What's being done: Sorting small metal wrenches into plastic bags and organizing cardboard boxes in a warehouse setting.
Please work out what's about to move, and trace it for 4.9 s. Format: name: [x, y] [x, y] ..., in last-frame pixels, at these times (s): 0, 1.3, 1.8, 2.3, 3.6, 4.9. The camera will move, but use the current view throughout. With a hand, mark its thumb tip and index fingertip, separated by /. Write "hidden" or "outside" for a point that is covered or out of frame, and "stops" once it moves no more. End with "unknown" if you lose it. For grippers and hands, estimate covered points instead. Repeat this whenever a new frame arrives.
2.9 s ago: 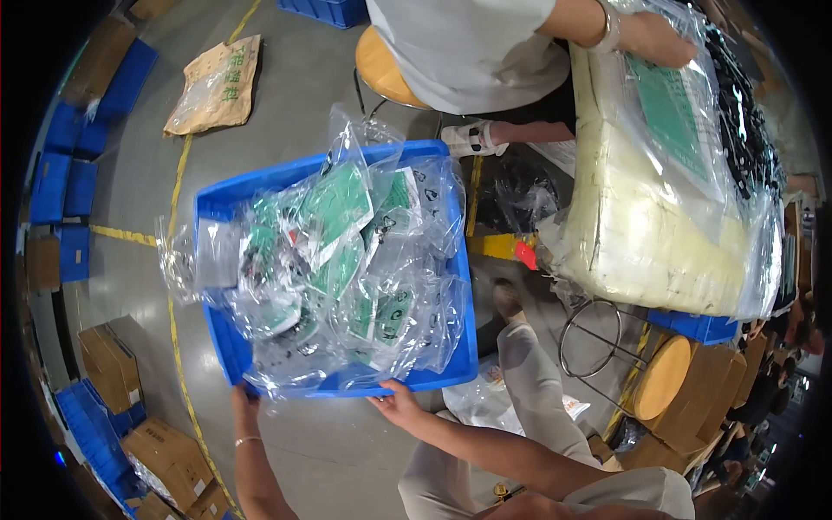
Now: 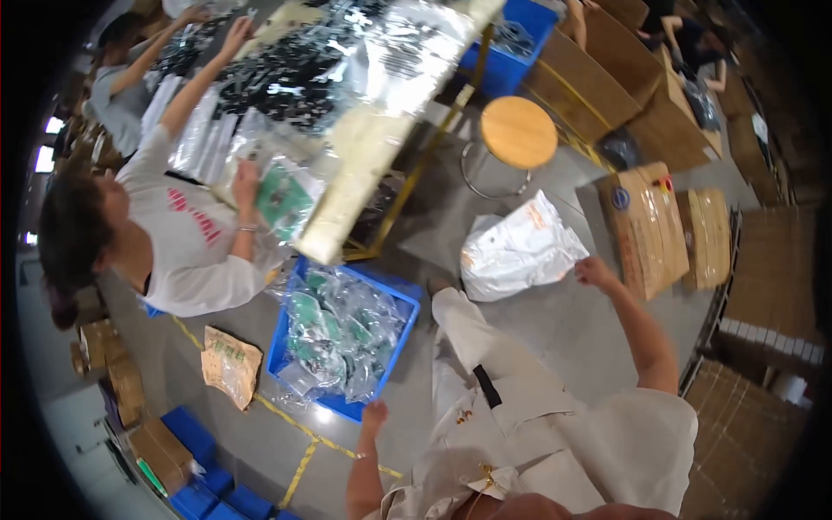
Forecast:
blue plastic crate of bagged items: [343, 338] [500, 293] stops
white plastic sack: [520, 250] [534, 258] [519, 280] [494, 303] [548, 342] [548, 342]
left hand: [381, 405]/[384, 409] [504, 266]/[500, 264] [506, 301]/[505, 297] [462, 332]/[465, 319] [493, 467]/[497, 465] [623, 329]/[619, 330]
right hand: [575, 267]/[573, 271] [534, 317]/[533, 308] [562, 283]/[567, 279] [522, 301]/[521, 298] [599, 322]/[597, 323] [682, 348]/[679, 349]

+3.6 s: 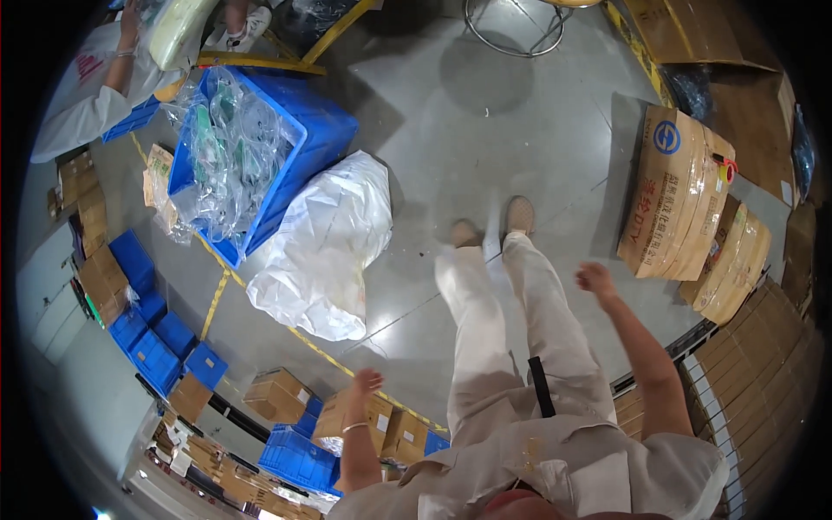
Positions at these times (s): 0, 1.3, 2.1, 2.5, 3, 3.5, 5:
large cardboard box with purple characters and white labels: [729, 263] [729, 263] [729, 263] [734, 264] [732, 262] [724, 265] [749, 286]
left hand: [365, 368]/[373, 367] [606, 300]/[601, 298] [691, 304]/[684, 302] [727, 341]/[724, 335] [726, 298]/[726, 292] [717, 282]/[716, 275] [733, 332]/[731, 328]
right hand: [583, 267]/[580, 266] [653, 367]/[650, 365] [728, 320]/[735, 318] [733, 314]/[736, 310] [723, 319]/[721, 316] [730, 315]/[729, 313] [738, 328]/[737, 328]

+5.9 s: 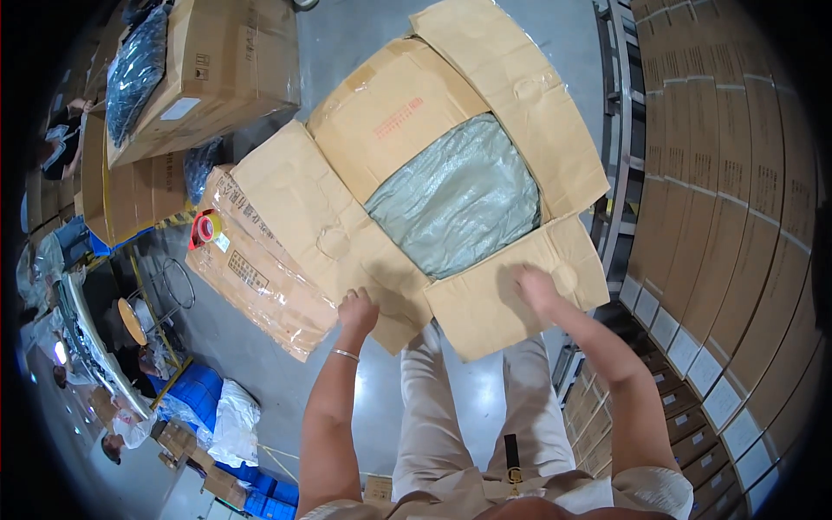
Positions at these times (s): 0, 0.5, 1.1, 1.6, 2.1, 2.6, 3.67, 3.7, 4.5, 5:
large cardboard box with purple characters and white labels: [435, 182] [429, 180] [453, 175] [439, 179] stops
green woven sack: [455, 195] [456, 199] [458, 163] [427, 158] [452, 180] [435, 186] [452, 167] [445, 166] [441, 192] [441, 180]
left hand: [376, 307]/[362, 293] [389, 227]/[383, 215] [313, 120]/[316, 122] [230, 60]/[240, 61] [381, 262]/[382, 246] [365, 282]/[355, 253] [497, 168]/[466, 148] [496, 169]/[464, 151] [435, 268]/[428, 259] [488, 229]/[471, 195]
right hand: [517, 284]/[518, 273] [456, 158]/[469, 151] [453, 258]/[456, 254] [446, 276]/[449, 272] [378, 216]/[370, 199] [399, 222]/[395, 218] [455, 222]/[455, 222] [456, 230]/[456, 230] [473, 163]/[502, 152] [496, 215]/[506, 194]

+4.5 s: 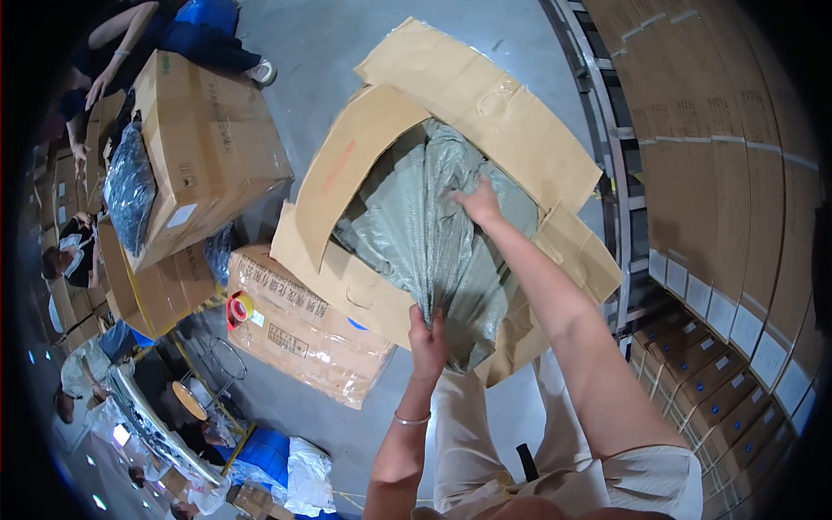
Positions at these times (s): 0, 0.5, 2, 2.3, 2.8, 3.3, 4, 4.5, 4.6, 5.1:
large cardboard box with purple characters and white labels: [435, 208] [435, 208] [408, 232] [376, 268] [377, 249] [417, 181] [365, 293] [403, 345] [412, 359] [414, 371]
green woven sack: [429, 234] [427, 222] [355, 385] [319, 410] [330, 408] [426, 299] [386, 449] [446, 436] [447, 436] [421, 416]
left hand: [437, 311]/[429, 305] [472, 264]/[447, 237] [377, 455]/[385, 470] [345, 483]/[357, 491] [358, 484]/[377, 494] [394, 331]/[419, 390] [471, 492]/[480, 487] [562, 470]/[564, 465] [571, 467]/[572, 461] [548, 475]/[546, 471]
right hand: [452, 195]/[478, 174] [487, 241]/[491, 216] [493, 314]/[494, 312] [526, 391]/[529, 371] [545, 308]/[547, 293] [559, 154]/[566, 148] [558, 297]/[562, 274] [578, 328]/[572, 313] [581, 354]/[573, 339] [495, 394]/[495, 376]

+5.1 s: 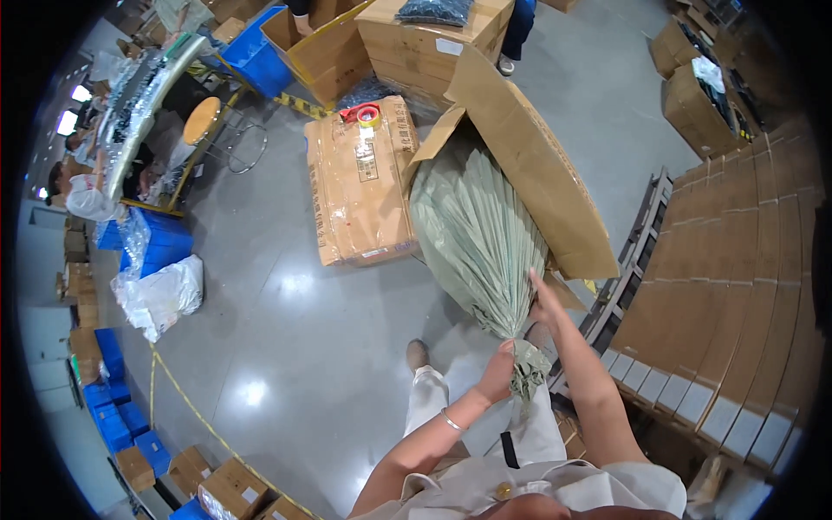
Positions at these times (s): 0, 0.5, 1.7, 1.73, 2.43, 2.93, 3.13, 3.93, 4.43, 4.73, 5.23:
green woven sack: [474, 240] [452, 260] [465, 240] [468, 237] [471, 282] [440, 360] [455, 344] [413, 420] [372, 420] [337, 418] [328, 386]
left hand: [528, 364]/[529, 358] [424, 378]/[438, 366] [500, 258]/[499, 270] [502, 256]/[506, 268] [484, 327]/[496, 325] [428, 385]/[436, 386] [435, 382]/[445, 383] [399, 403]/[402, 403] [337, 449]/[349, 449] [325, 412]/[328, 409] [320, 421]/[331, 426]
right hand: [526, 273]/[515, 281] [487, 317]/[489, 318] [492, 335]/[487, 338] [497, 336]/[492, 337] [521, 359]/[516, 357] [473, 387]/[477, 390] [491, 385]/[491, 385] [447, 433]/[445, 428] [407, 483]/[407, 474] [367, 446]/[366, 442] [346, 446]/[346, 444]

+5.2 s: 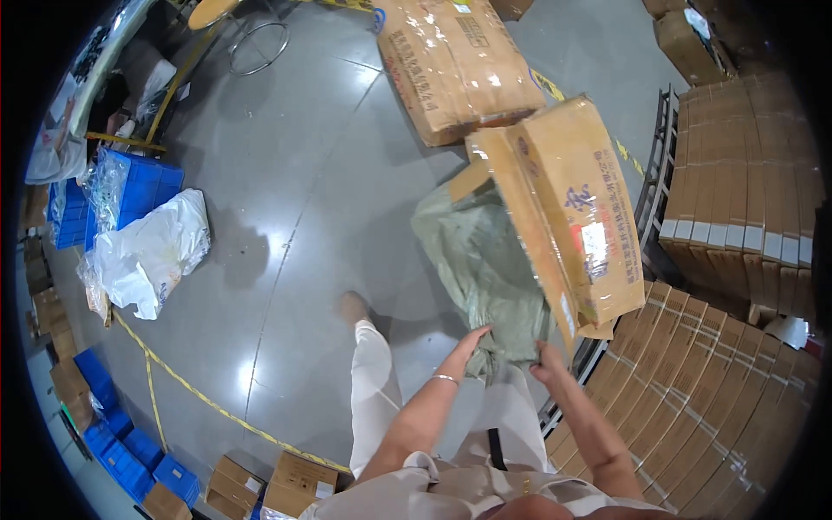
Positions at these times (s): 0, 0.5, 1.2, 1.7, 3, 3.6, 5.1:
large cardboard box with purple characters and white labels: [566, 214] [520, 223] [509, 234] [590, 236] [599, 244] [602, 200] [605, 233]
green woven sack: [487, 273] [411, 222] [390, 241] [462, 226] [469, 225] [446, 226] outside
left hand: [486, 324]/[495, 328] [379, 259]/[387, 261] [368, 270]/[369, 272] [354, 237]/[363, 239] [541, 296]/[542, 289] [419, 326]/[412, 307] [609, 178]/[596, 142]
right hand: [535, 341]/[526, 341] [428, 300]/[437, 301] [495, 319]/[484, 311] [591, 322]/[587, 320] [603, 342]/[603, 341] [681, 277]/[676, 277] [640, 457]/[624, 461]

